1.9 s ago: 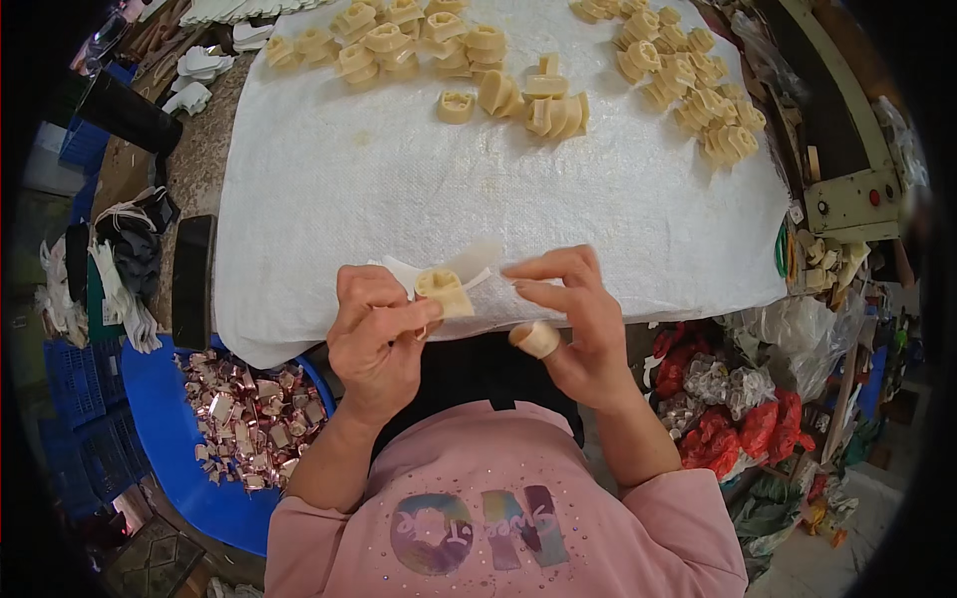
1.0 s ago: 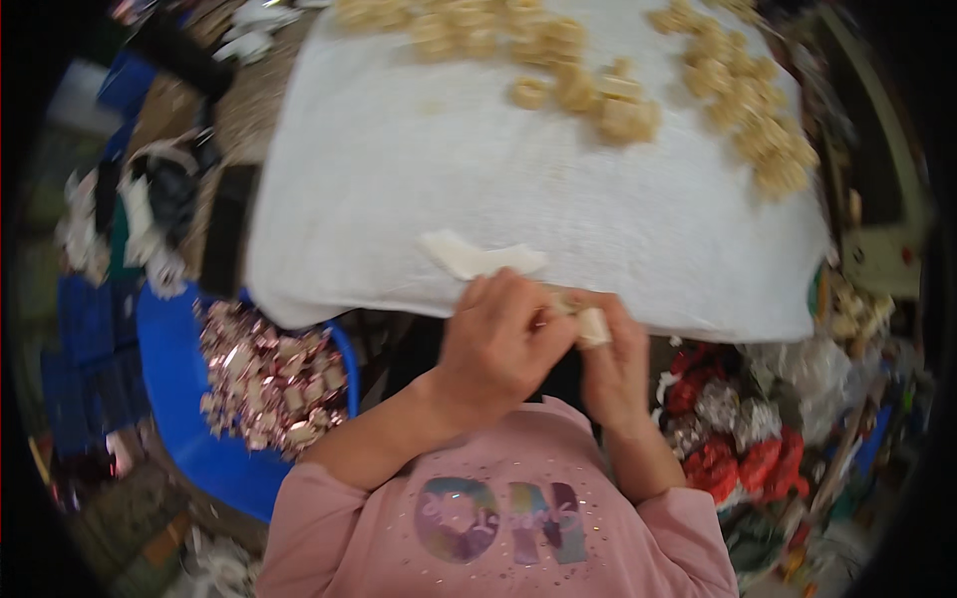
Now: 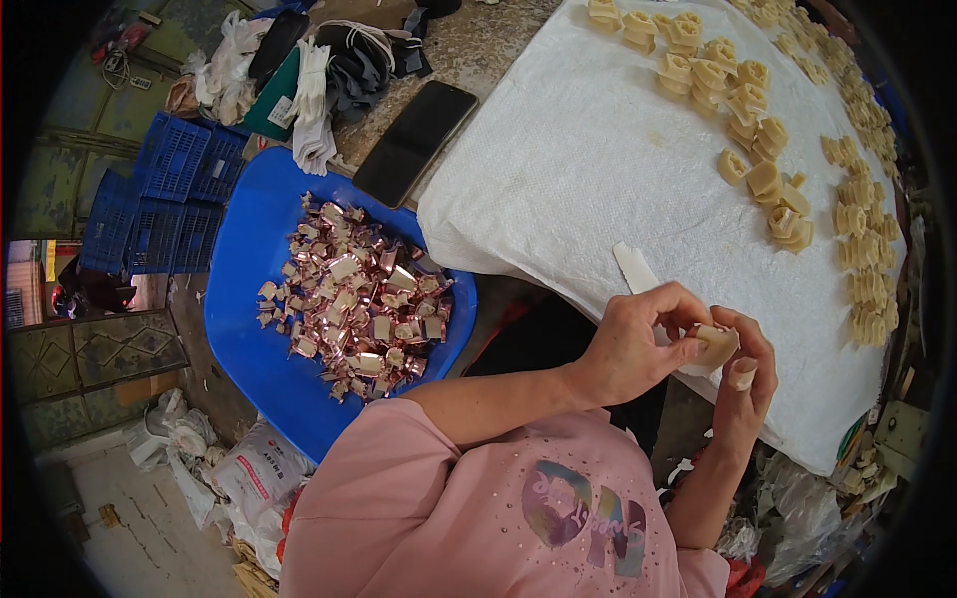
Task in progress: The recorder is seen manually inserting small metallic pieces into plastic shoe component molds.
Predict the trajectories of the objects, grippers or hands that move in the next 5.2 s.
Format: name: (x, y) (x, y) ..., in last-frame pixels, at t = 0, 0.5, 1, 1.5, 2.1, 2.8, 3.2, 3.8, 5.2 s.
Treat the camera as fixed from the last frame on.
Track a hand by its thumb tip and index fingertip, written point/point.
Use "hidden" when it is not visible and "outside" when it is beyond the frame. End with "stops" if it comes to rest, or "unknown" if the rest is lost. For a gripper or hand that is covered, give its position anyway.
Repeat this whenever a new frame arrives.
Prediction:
beige plastic shoe heel: (713, 345) (710, 354) (701, 362) (677, 353) (673, 374) (684, 328) (685, 328) (707, 360) (682, 350)
metallic pink heel cover with white backing: (698, 363) (713, 352) (681, 350) (684, 336) (670, 389) (674, 318) (673, 321) (708, 356) (699, 338)
left hand: (699, 342)/(704, 327) (712, 368)/(711, 352) (680, 392)/(690, 387) (683, 348)/(692, 310) (689, 340)/(696, 312) (649, 262)/(705, 275) (660, 267)/(692, 274) (724, 423)/(736, 287) (678, 362)/(683, 332)
right hand: (747, 365)/(732, 319) (723, 357)/(723, 353) (698, 384)/(721, 328) (662, 369)/(694, 332) (676, 341)/(660, 325) (729, 338)/(678, 297) (678, 349)/(707, 299) (691, 353)/(696, 330) (712, 337)/(694, 321)

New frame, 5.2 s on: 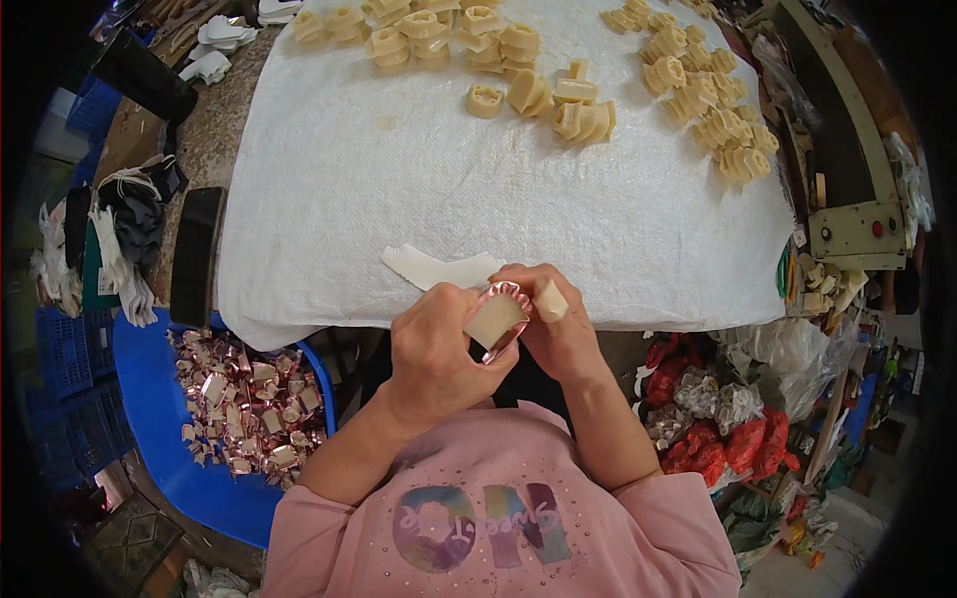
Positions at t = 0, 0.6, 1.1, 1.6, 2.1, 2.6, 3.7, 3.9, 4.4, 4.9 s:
beige plastic shoe heel: (496, 317) (486, 309) (486, 301) (422, 302) (358, 331) (406, 325) (439, 338) (441, 342) (441, 347) (447, 352)
metallic pink heel cover with white backing: (508, 295) (497, 283) (486, 300) (420, 297) (358, 331) (400, 315) (436, 329) (438, 333) (436, 338) (443, 347)
left hand: (505, 327)/(479, 303) (505, 309)/(471, 296) (489, 333)/(476, 310) (416, 323)/(418, 299) (343, 339)/(356, 307) (351, 293)/(439, 289) (396, 304)/(446, 306) (399, 305)/(456, 306) (387, 311)/(450, 311) (408, 322)/(458, 328)
right hand: (524, 285)/(495, 280) (507, 296)/(489, 276) (476, 327)/(489, 290) (501, 304)/(489, 293) (450, 318)/(438, 297) (420, 345)/(427, 274) (440, 346)/(422, 316) (442, 350)/(424, 318) (456, 355)/(427, 322) (456, 355)/(428, 334)

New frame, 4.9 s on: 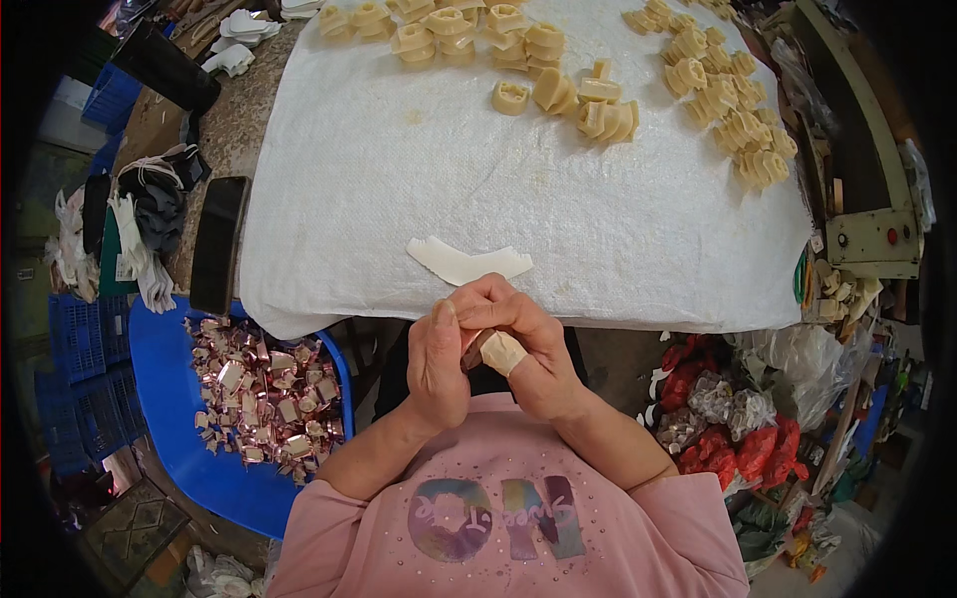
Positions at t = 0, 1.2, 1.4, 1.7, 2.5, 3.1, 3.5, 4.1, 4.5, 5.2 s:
beige plastic shoe heel: (474, 344) (372, 327) hidden hidden hidden hidden hidden hidden hidden hidden
metallic pink heel cover with white backing: (470, 339) (372, 327) hidden hidden hidden hidden hidden hidden hidden hidden
metallic pink heel cover with white backing: (467, 265) (467, 265) (467, 265) (467, 265) (467, 265) (467, 265) (462, 276) (458, 271) (477, 253) (462, 241)
beige plastic shoe heel: (627, 121) (627, 121) (627, 121) (627, 121) (627, 121) (627, 121) (627, 121) (627, 121) (627, 127) (592, 220)
left hand: (437, 313)/(485, 321) (338, 319)/(389, 307) (283, 348)/(287, 339) (232, 341)/(222, 328) (234, 318)/(226, 327) (204, 333)/(204, 325) (211, 318)/(210, 305) (471, 280)/(510, 281) (468, 241)/(506, 233) (459, 239)/(481, 222)
right hand: (483, 347)/(455, 326) (491, 325)/(470, 275) (509, 307)/(490, 261) (462, 381)/(426, 335) (472, 371)/(443, 327) (514, 323)/(506, 285) (510, 305)/(489, 286) (508, 296)/(496, 264) (638, 143)/(640, 93) (596, 227)/(601, 200)

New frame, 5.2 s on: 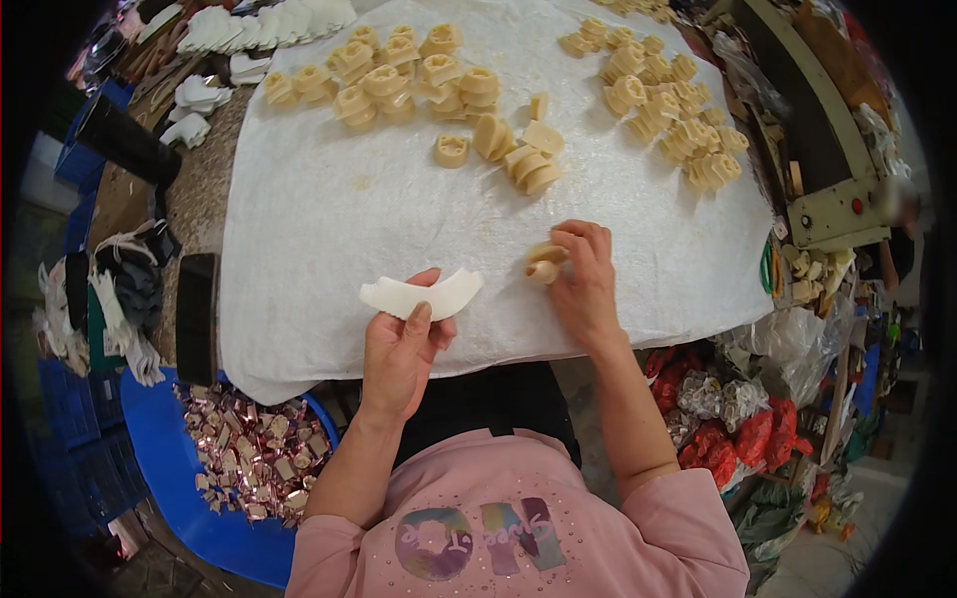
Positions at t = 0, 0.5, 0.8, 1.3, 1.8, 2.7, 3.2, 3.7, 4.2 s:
metallic pink heel cover with white backing: (422, 298) (429, 322) (428, 335) (440, 339) (445, 339) (463, 359) (465, 370) (467, 358) (492, 349)
beige plastic shoe heel: (544, 259) (479, 354) (476, 362) (483, 345) (469, 333) (475, 367) (473, 382) (475, 367) (465, 383)
left hand: (417, 298)/(438, 277) (410, 322)/(445, 300) (426, 341)/(462, 318) (438, 346)/(469, 314) (437, 340)/(449, 323) (455, 369)/(464, 349) (473, 377)/(461, 366) (472, 374)/(471, 376) (467, 394)/(458, 392)
right hand: (550, 264)/(551, 238) (499, 349)/(504, 327) (493, 353)/(493, 344) (493, 337)/(500, 329) (496, 357)/(488, 351) (486, 374)/(481, 360) (493, 383)/(483, 373) (490, 377)/(484, 368) (517, 357)/(502, 335)

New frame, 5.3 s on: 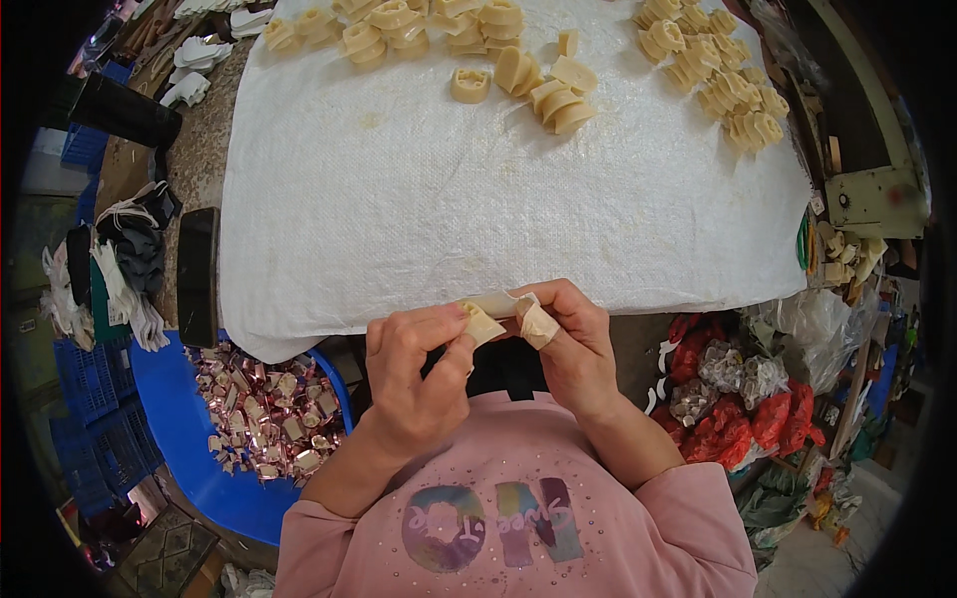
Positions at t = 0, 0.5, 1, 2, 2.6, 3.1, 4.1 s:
metallic pink heel cover with white backing: (498, 303) (481, 301) (515, 339) (487, 293) (492, 310) (478, 299) (473, 306)
beige plastic shoe heel: (478, 324) (481, 308) (504, 345) (500, 312) (516, 303) (494, 319) (489, 309)
left hand: (463, 343)/(467, 343) (477, 334)/(476, 337) (487, 342)/(473, 353) (493, 305)/(486, 297) (504, 356)/(504, 320) (474, 313)/(496, 257) (470, 308)/(480, 248)
right hand: (529, 312)/(505, 301) (518, 310)/(489, 302) (509, 342)/(488, 293) (507, 301)/(513, 283) (518, 324)/(520, 251) (503, 333)/(496, 285) (499, 317)/(472, 277)

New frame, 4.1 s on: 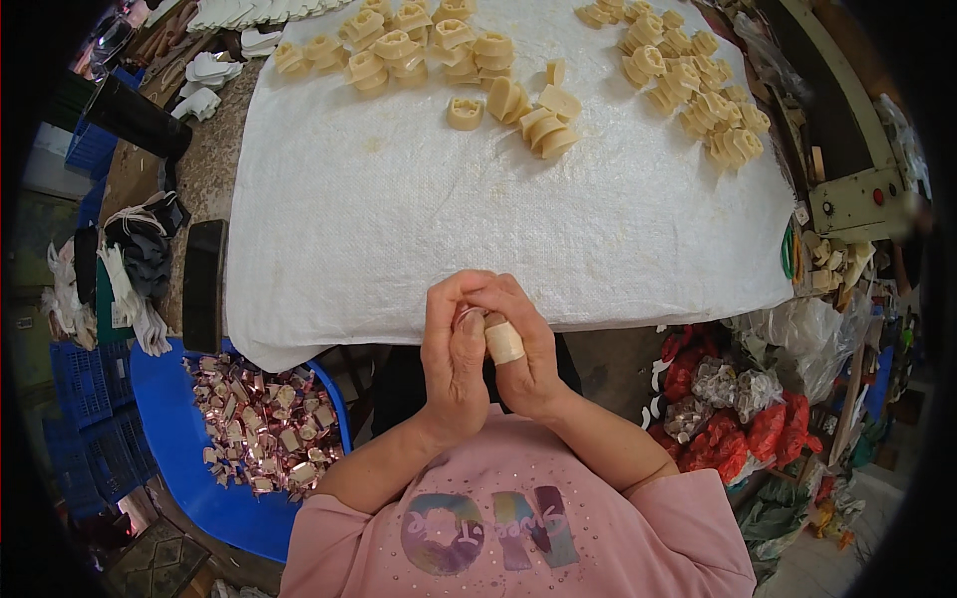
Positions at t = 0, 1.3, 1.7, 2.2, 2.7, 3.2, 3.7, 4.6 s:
metallic pink heel cover with white backing: (465, 314) (483, 351) (506, 344) (502, 277) (486, 299) (473, 303) hidden hidden
beige plastic shoe heel: (480, 317) (487, 331) (502, 318) (497, 307) (488, 304) (474, 311) hidden hidden
left hand: (462, 315)/(472, 261) (504, 341)/(497, 296) (526, 324)/(500, 291) (515, 300)/(483, 282) (488, 310)/(491, 295) (474, 335)/(466, 320) (241, 419)/(234, 420) (243, 187)/(243, 170)
right hand: (489, 324)/(464, 288) (503, 317)/(504, 304) (521, 281)/(500, 282) (514, 287)/(493, 271) (511, 303)/(493, 275) (487, 307)/(488, 290) (532, 239)/(537, 224) (529, 261)/(530, 247)

